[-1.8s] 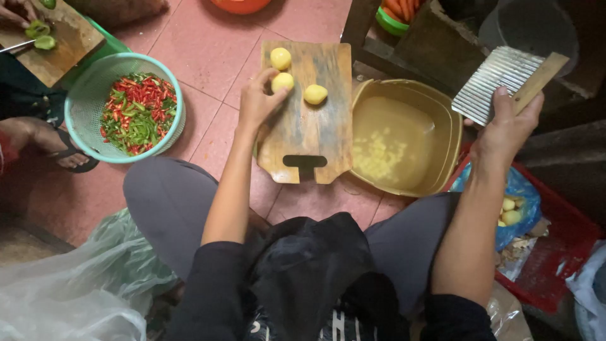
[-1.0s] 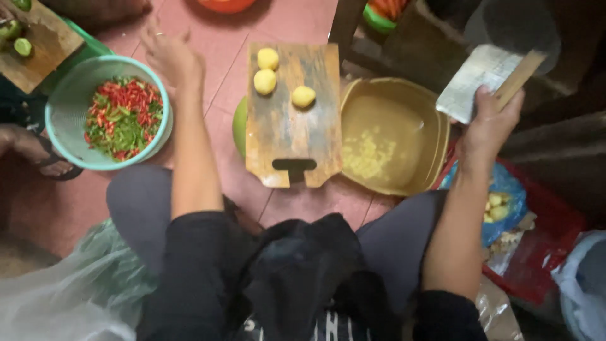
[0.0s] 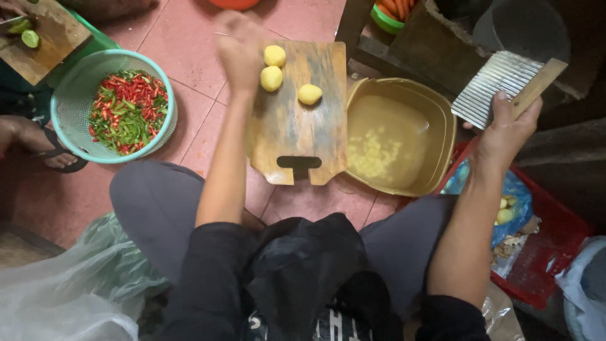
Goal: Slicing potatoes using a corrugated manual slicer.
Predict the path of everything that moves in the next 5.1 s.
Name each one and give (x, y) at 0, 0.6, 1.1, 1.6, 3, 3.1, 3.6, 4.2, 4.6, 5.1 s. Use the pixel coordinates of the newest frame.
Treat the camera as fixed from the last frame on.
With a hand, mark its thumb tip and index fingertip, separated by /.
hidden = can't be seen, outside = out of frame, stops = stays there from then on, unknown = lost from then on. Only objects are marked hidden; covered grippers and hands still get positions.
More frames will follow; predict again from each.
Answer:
corrugated slicer with wooden handle: (507, 88) (452, 99) (348, 91) (360, 99) (312, 82) (313, 81) (308, 88) (302, 84) (305, 82) (350, 76)
oval peeled potato: (310, 94) (310, 98) (319, 115) (309, 114) (308, 111) (309, 114) (303, 116) hidden hidden hidden
left hand: (254, 27)/(245, 18) (312, 115)/(312, 81) (325, 125)/(326, 98) (316, 120)/(309, 99) (308, 116)/(305, 113) (305, 117)/(303, 114) (302, 119)/(301, 113) (301, 116)/(298, 112) (302, 115)/(300, 112) (369, 48)/outside
right hand: (500, 92)/(518, 80) (450, 105)/(468, 89) (349, 97)/(363, 81) (360, 103)/(372, 90) (318, 102)/(322, 85) (317, 100)/(321, 79) (312, 102)/(318, 77) (309, 102)/(312, 85) (310, 103)/(314, 85) (313, 103)/(316, 98)

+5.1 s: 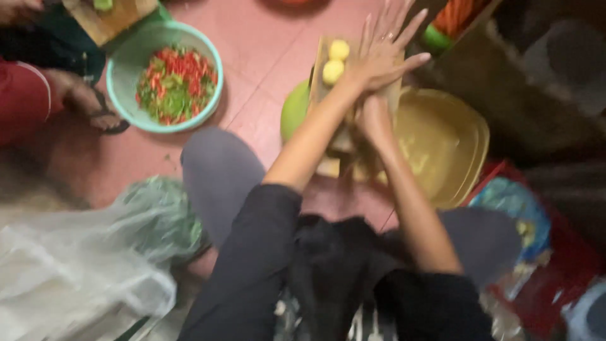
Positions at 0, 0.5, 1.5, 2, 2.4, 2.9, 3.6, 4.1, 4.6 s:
corrugated slicer with wooden handle: (402, 87) (462, 86) (499, 114) (401, 107) (369, 103) (435, 119) (353, 99) (401, 100) (373, 106)
oval peeled potato: hidden (368, 117) (361, 118) (358, 126) (353, 130) (349, 127) (351, 124) (353, 122) (355, 128)
left hand: (425, 65)/(424, 17) (367, 143)/(359, 98) (382, 85)/(382, 53) (353, 132)/(352, 123) (350, 130)/(349, 121) (349, 135)/(346, 121) (348, 128)/(349, 123) (344, 123)/(355, 107) (349, 132)/(349, 118)
right hand: (356, 109)/(358, 104) (460, 95)/(472, 77) (496, 118)/(511, 104) (402, 116)/(415, 99) (369, 116)/(381, 94) (431, 127)/(449, 113) (358, 116)/(364, 96) (400, 106)/(411, 84) (376, 115)/(386, 95)

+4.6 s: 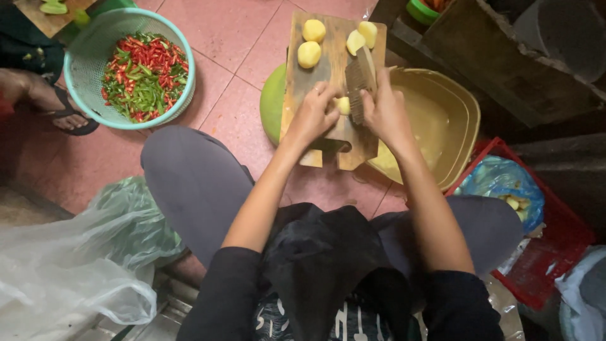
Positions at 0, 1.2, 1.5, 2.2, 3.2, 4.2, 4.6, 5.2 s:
corrugated slicer with wooden handle: (361, 81) (462, 87) (469, 77) (354, 65) (394, 62) (374, 69) (361, 62) (355, 58)
potato slice: (355, 42) (365, 44) (367, 45) (342, 94) (352, 101) (348, 102) (345, 94) (343, 92)
left hand: (337, 111)/(336, 95) (375, 21)/(370, 9) (367, 51)/(361, 38) (341, 103)/(338, 87) (337, 100)/(348, 81) (346, 112)/(349, 93) (342, 103)/(340, 88) (339, 101)/(340, 91)
right hand: (364, 91)/(375, 67) (459, 97)/(471, 84) (467, 85)/(486, 72) (360, 77)/(366, 47) (391, 69)/(402, 48) (376, 77)/(384, 57) (364, 73)/(372, 53) (358, 78)/(368, 57)

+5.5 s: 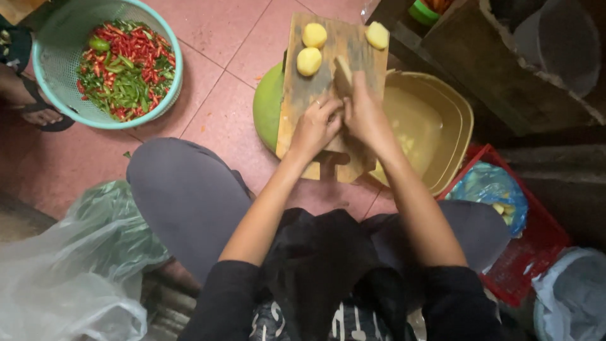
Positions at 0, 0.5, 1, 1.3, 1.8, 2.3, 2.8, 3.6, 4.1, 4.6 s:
corrugated slicer with wooden handle: (343, 78) (473, 75) (564, 114) (553, 112) (393, 88) (358, 77) (427, 79) (358, 88) (352, 83) (427, 81)
thick potato slice: (377, 35) (377, 35) (377, 35) (367, 60) (349, 107) (347, 108) (349, 113) (345, 124) (344, 116) (359, 105)
left hand: (338, 118)/(341, 106) (367, 126)/(369, 93) (433, 120)/(441, 110) (398, 48)/(398, 24) (347, 117)/(351, 91) (344, 118)/(342, 104) (344, 117)/(340, 114) (344, 119)/(345, 114) (339, 120)/(342, 111) (361, 116)/(361, 87)
right hand: (349, 96)/(356, 79) (468, 84)/(484, 63) (563, 117)/(580, 103) (553, 113)/(567, 103) (398, 97)/(407, 78) (362, 87)/(370, 70) (421, 90)/(433, 74) (360, 99)/(371, 80) (356, 99)/(362, 86) (429, 86)/(442, 71)

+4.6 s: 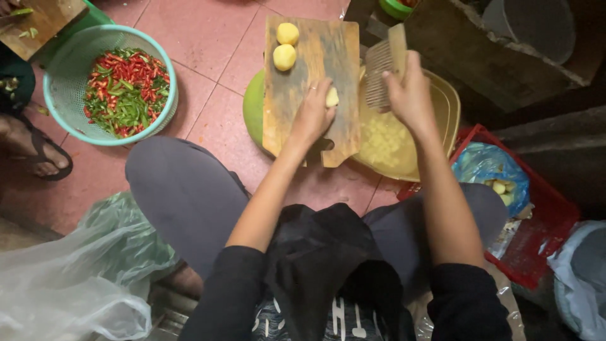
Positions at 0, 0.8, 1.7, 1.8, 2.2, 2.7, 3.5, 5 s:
corrugated slicer with wooden handle: (384, 64) (318, 67) (404, 133) (408, 132) (434, 76) (338, 61) (329, 52) (336, 48)
round peeled potato: (284, 57) (284, 57) (284, 57) (284, 57) (291, 63) (319, 90) stops
left hand: (334, 108)/(329, 79) (320, 105)/(320, 93) (404, 104)/(406, 86) (386, 65)/(393, 50) (295, 70)/(284, 49) (320, 98)/(314, 81) stops
right hand: (386, 69)/(396, 53) (325, 86)/(330, 71) (402, 125)/(409, 119) (410, 126)/(411, 123) (433, 80)/(447, 69) (341, 68)/(348, 50) (333, 61)/(340, 41) (340, 56)/(349, 37)

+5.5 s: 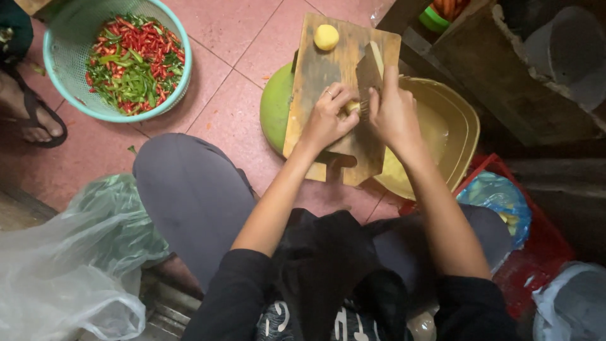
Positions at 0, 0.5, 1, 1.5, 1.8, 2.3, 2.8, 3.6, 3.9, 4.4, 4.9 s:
corrugated slicer with wooden handle: (369, 74) (362, 72) (367, 79) (428, 88) (397, 101) (378, 91) (359, 89) (433, 103) (415, 104) (367, 86) (356, 82)
round peeled potato: (352, 107) (353, 102) (353, 102) (361, 114) (353, 118) (354, 117) (348, 122) (361, 114) (356, 114) (351, 116) (347, 115)
left hand: (355, 112)/(355, 99) (353, 110)/(351, 98) (358, 115)/(357, 93) (350, 92)/(356, 78) (364, 132)/(353, 105) (350, 129)/(355, 109) (349, 126)/(356, 111) (370, 131)/(359, 103) (356, 123)/(361, 102) (349, 124)/(351, 106) (349, 124)/(349, 101)
right hand: (371, 89)/(385, 75) (363, 87)/(374, 72) (369, 87)/(375, 71) (427, 92)/(427, 84) (398, 105)/(408, 103) (380, 102)/(393, 93) (359, 109)/(369, 94) (434, 107)/(442, 94) (415, 110)/(424, 100) (370, 96)/(380, 78) (358, 101)/(367, 83)

